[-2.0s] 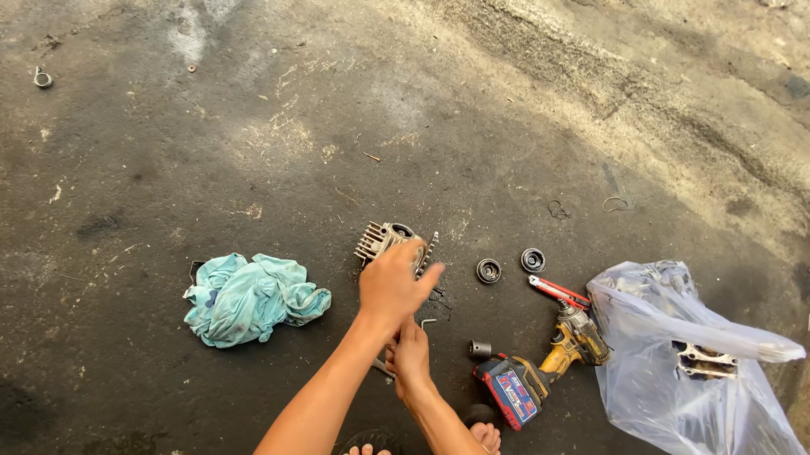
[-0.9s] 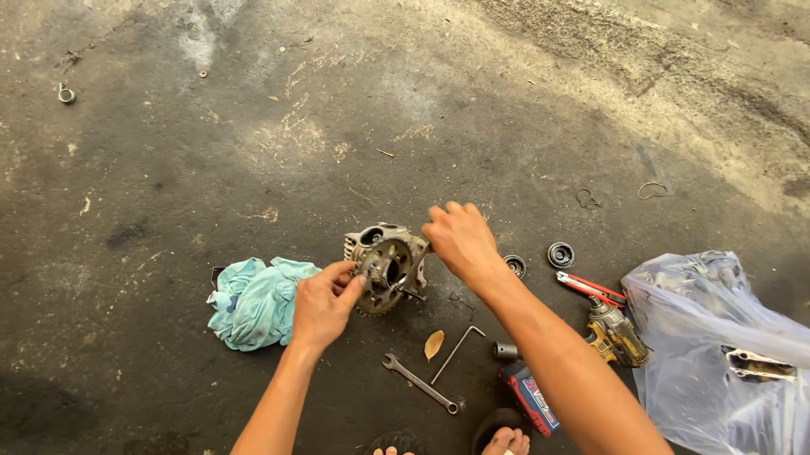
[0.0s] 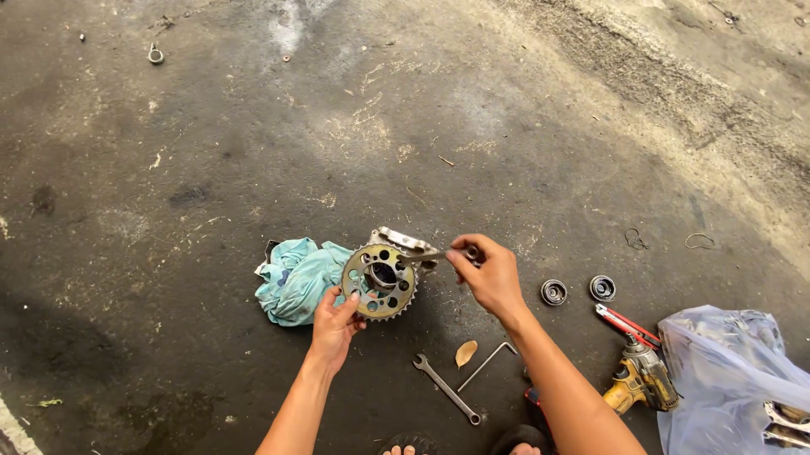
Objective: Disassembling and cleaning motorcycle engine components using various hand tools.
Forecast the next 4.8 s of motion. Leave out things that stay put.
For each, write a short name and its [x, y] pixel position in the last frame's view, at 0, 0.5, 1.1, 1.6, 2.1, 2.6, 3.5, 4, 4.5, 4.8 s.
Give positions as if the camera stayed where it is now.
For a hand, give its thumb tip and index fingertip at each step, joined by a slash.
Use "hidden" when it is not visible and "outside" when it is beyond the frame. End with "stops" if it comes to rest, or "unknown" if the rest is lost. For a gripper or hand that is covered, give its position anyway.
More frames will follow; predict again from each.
metal cylinder head: [397, 257] [402, 257] [457, 248] stops
round toothed sprocket: [380, 281] [382, 284] [435, 280] [456, 280] [440, 280] stops
left hand: [357, 294]/[349, 288] [364, 293]/[348, 294] [420, 292]/[409, 293] [442, 290]/[432, 293] [425, 290]/[413, 297] stops
right hand: [449, 257]/[452, 246] [461, 255]/[472, 235] [466, 268]/[470, 283] [481, 274]/[490, 278] [466, 269]/[464, 276] [462, 284]/[457, 282] [469, 275]/[472, 281] [462, 278]/[480, 281] [466, 277]/[480, 284] [471, 289]/[465, 274]

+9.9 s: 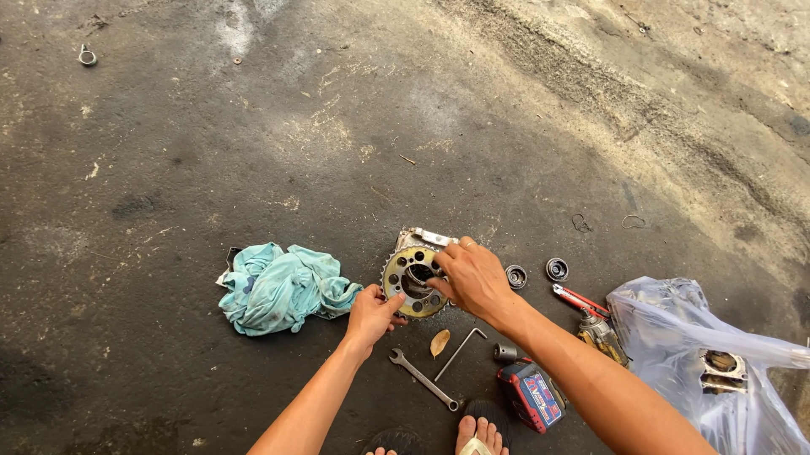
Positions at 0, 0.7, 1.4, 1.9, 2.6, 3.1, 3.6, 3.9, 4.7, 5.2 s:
long combination wrench: [423, 379] [420, 376] [452, 383] [446, 328] [443, 326] [457, 326] [479, 269] [492, 235] [434, 329] [482, 324]
teal cloth rag: [283, 289] [283, 289] [390, 315] [399, 309] [403, 305] [401, 304] [401, 302] [399, 303] stops
left hand: [403, 295]/[393, 302] [360, 283]/[367, 294] [363, 296]/[376, 290] [388, 292]/[399, 281] [400, 278]/[397, 271] [396, 273]/[391, 270] [397, 271]/[392, 268] [397, 272]/[394, 270] [391, 269]/[384, 263] [393, 268]/[385, 262]
right hand: [437, 278]/[447, 267] [421, 381]/[431, 374] [432, 366]/[436, 373] [444, 291]/[434, 284] [447, 276]/[437, 279] [448, 274]/[439, 281] [437, 258]/[453, 273] [437, 261]/[452, 262] [446, 273]/[436, 278] [442, 267]/[439, 279]

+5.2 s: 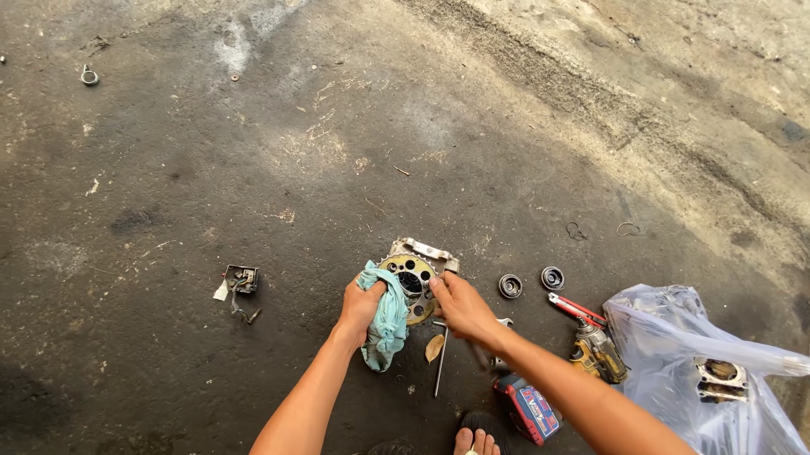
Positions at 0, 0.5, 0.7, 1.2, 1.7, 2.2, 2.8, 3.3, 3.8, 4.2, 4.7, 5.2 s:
round toothed sprocket: [408, 288] [408, 292] [409, 291] [409, 289] [408, 294] [410, 294] [407, 294] [407, 296] [352, 287] [318, 302] [297, 311] [297, 311]
long combination wrench: [472, 339] [499, 273] [475, 329] [419, 344] [490, 287] [483, 296] [485, 296] [475, 293] [463, 291] [464, 376] [428, 372] [428, 372]
teal cloth rag: [385, 315] [384, 317] [383, 315] [384, 313] [384, 318] [386, 318] [387, 318] [391, 318] [336, 320] [300, 330] [283, 325] [419, 347]
left hand: [386, 282]/[379, 275] [390, 284]/[384, 277] [390, 283]/[383, 274] [390, 284]/[384, 279] [392, 287]/[385, 280] [392, 286]/[385, 278] [391, 289]/[387, 284] [391, 293]/[388, 283] [336, 296]/[326, 282] [298, 306]/[277, 285] [275, 308]/[258, 295] [423, 364]/[409, 304]
right hand: [434, 280]/[431, 293] [433, 276]/[440, 280] [448, 290]/[440, 298] [438, 287]/[423, 297] [417, 293]/[451, 299] [441, 304]/[456, 304] [446, 297]/[448, 293] [443, 298]/[436, 292] [447, 295]/[447, 288] [451, 351]/[457, 327] [447, 360]/[444, 345] [392, 385]/[390, 384]

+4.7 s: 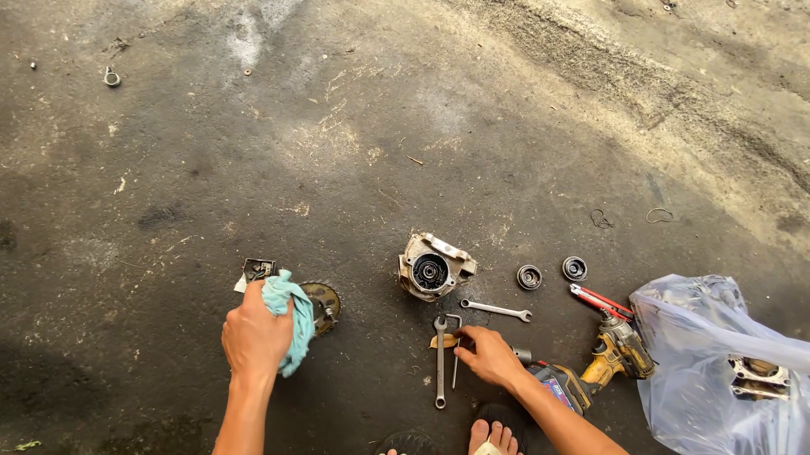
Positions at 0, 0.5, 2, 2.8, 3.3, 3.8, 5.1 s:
teal cloth rag: [292, 320] [425, 345] [366, 377] stops
left hand: [285, 302]/[268, 290] [427, 362]/[416, 298] [423, 292]/[398, 257] [424, 292]/[385, 253] [423, 297]/[390, 254] [422, 297]/[395, 256] [426, 297]/[397, 258]
right hand: [460, 352]/[458, 336] [403, 377]/[402, 376] [439, 293]/[437, 298] [441, 291]/[437, 296] [432, 299]/[430, 303] [439, 299]/[434, 306] [453, 304]/[447, 299]

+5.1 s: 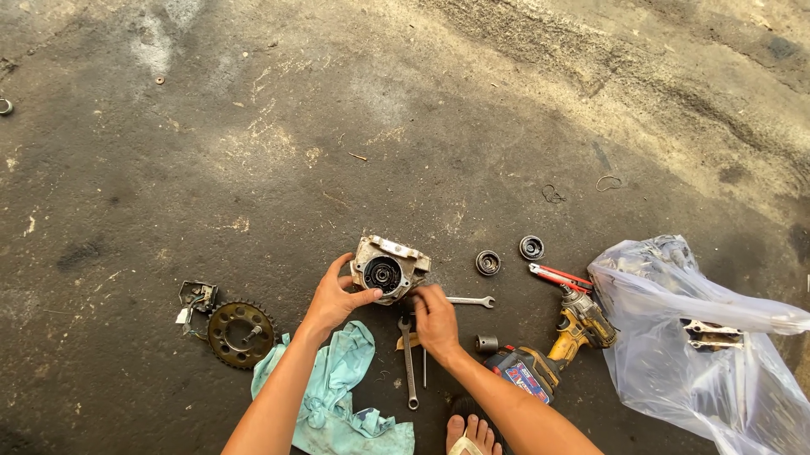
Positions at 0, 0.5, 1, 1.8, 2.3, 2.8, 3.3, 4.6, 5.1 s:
teal cloth rag: [328, 392] [328, 392] [328, 392] [322, 394] [340, 389] [348, 380] [334, 366] [347, 357] [380, 367]
small metal rocker arm: hidden [416, 299] [417, 299] [415, 312] [406, 321] [389, 361] [381, 345] [346, 360] [369, 367]
left hand: [384, 297]/[352, 259] [382, 298]/[352, 258] [382, 298]/[351, 258] [286, 395]/[288, 380] [311, 377]/[318, 359] [362, 364]/[360, 365] [316, 356]/[302, 337] [344, 367]/[355, 352] [369, 383]/[374, 361]
right hand: [416, 298]/[410, 294] [406, 299]/[410, 300] [400, 299]/[404, 296] [427, 328]/[424, 316] [419, 330]/[415, 320] [388, 369]/[386, 354] [399, 356]/[396, 344] [377, 338]/[361, 319] [395, 345]/[383, 328]

